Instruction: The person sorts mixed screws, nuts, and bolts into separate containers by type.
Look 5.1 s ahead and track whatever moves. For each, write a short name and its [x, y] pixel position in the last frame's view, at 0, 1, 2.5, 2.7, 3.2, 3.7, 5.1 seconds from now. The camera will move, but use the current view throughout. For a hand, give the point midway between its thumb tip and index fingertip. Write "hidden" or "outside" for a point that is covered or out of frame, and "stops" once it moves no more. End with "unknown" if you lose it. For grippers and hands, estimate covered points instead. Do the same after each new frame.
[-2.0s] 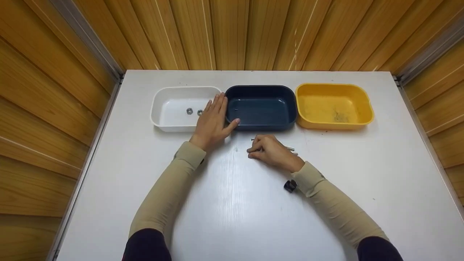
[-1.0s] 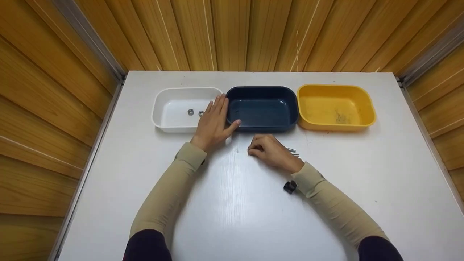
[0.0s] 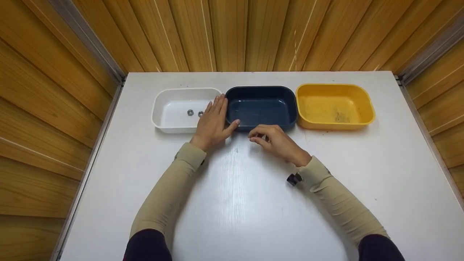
small dark screw: [249, 138] [254, 127] [252, 107] [251, 107] [250, 103] [251, 105] [256, 106]
right hand: [253, 142] [258, 131] [256, 110] [256, 109] [255, 104] [255, 106] [259, 104]

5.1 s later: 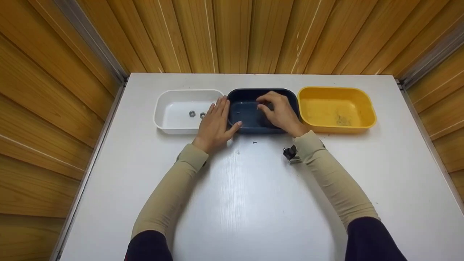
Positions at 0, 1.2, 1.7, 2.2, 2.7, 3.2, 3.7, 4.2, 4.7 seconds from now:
right hand: [261, 106] [262, 130] [261, 138] [259, 143] [258, 145] stops

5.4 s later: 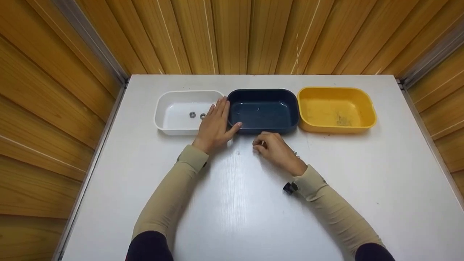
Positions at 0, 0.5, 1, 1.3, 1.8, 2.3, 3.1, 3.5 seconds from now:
small dark screw: [254, 146] [255, 133] [261, 126] [262, 120] [264, 115] [264, 112] [264, 107] hidden
right hand: [257, 149] [259, 137] [264, 129] [265, 124] [268, 118] [268, 115] [267, 110] [267, 108]

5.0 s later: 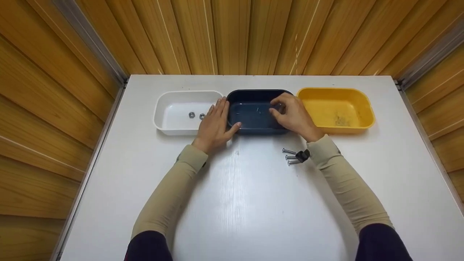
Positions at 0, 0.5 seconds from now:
right hand: [275, 110] [286, 112]

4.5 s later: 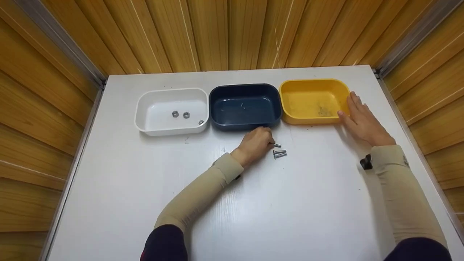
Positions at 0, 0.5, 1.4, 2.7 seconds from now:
long silver bolt: [276, 144] [278, 142] [286, 132] [299, 103]
left hand: [277, 148] [279, 145] [288, 136] [301, 107]

